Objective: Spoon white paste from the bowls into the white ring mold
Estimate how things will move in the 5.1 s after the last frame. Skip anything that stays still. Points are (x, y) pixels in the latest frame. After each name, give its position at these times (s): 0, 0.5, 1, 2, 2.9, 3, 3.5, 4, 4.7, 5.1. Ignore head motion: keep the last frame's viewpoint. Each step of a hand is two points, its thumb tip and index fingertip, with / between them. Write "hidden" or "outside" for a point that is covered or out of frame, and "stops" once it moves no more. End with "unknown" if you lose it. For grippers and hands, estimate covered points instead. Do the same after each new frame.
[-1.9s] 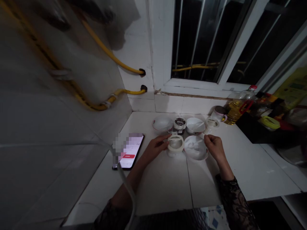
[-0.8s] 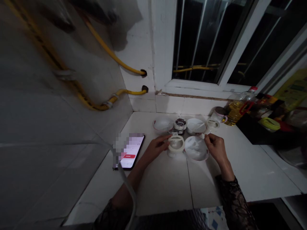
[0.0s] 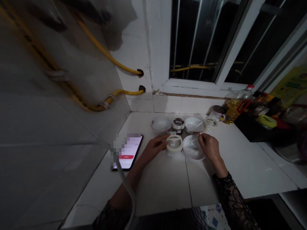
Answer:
small white plastic spoon: (193, 141) (192, 145) (196, 142) (193, 138) (195, 143) (193, 145) (194, 143) (197, 138) (195, 138) (192, 148)
right hand: (199, 135)/(200, 143) (196, 138)/(202, 147) (201, 135)/(205, 145) (203, 135)/(205, 145) (200, 138)/(202, 146) (199, 139)/(201, 147) (199, 137)/(205, 145) (204, 133)/(207, 143) (202, 136)/(204, 145) (197, 143)/(201, 150)

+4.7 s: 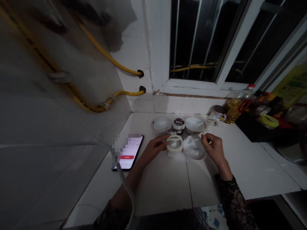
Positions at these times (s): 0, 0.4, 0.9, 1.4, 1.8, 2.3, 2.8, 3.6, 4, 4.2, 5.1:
small white plastic spoon: (195, 138) (193, 148) (195, 145) (191, 148) (196, 143) (182, 145) (201, 142) (198, 149) (198, 149) (200, 144) (182, 143)
right hand: (202, 136)/(205, 146) (198, 144)/(201, 150) (201, 140)/(206, 147) (195, 142)/(200, 149) (201, 137)/(208, 146) (190, 144)/(191, 151) (207, 136)/(213, 145) (201, 141)/(209, 149) (201, 139)/(209, 148) (203, 137)/(209, 147) (191, 143)/(191, 148)

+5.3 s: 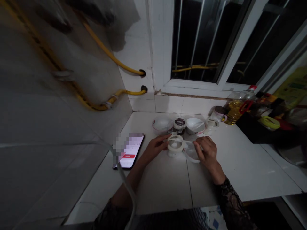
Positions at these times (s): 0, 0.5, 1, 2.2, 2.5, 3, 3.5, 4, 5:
small white plastic spoon: (186, 142) (198, 145) (193, 147) (197, 147) (199, 141) (181, 142) (178, 142) (179, 143) (183, 145)
right hand: (194, 142)/(193, 146) (203, 138)/(209, 147) (198, 140)/(202, 149) (200, 139)/(207, 148) (204, 133)/(207, 144) (189, 142)/(188, 146) (182, 138)/(185, 144) (185, 140)/(188, 146) (190, 143)/(191, 151)

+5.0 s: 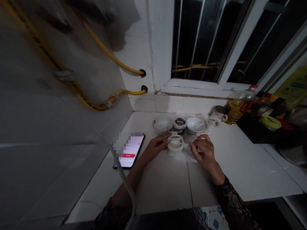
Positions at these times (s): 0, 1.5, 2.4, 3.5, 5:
small white plastic spoon: (184, 145) (194, 146) (199, 139) (195, 143) (195, 135)
right hand: (190, 143)/(192, 150) (197, 138)/(204, 148) (206, 131)/(208, 143) (200, 138)/(204, 147) (205, 132)/(205, 144)

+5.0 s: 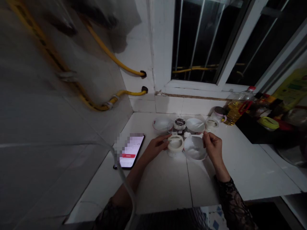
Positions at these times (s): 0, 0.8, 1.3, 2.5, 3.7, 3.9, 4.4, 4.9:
small white plastic spoon: (194, 135) (199, 142) (193, 146) (197, 141) (197, 139) (189, 143) (192, 146) (194, 149)
right hand: (204, 132)/(205, 144) (205, 138)/(209, 147) (196, 141)/(202, 150) (203, 135)/(208, 145) (201, 137)/(203, 145) (193, 141)/(195, 148) (195, 141)/(198, 149) (197, 142)/(206, 149)

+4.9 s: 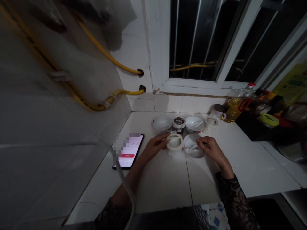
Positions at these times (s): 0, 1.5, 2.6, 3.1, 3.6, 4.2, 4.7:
small white plastic spoon: (193, 148) (198, 139) (192, 150) (198, 140) (198, 140) (188, 139) (199, 144)
right hand: (196, 140)/(206, 148) (201, 135)/(205, 144) (193, 144)/(202, 153) (203, 135)/(210, 145) (203, 134)/(209, 144) (196, 138)/(196, 145) (203, 140)/(209, 148)

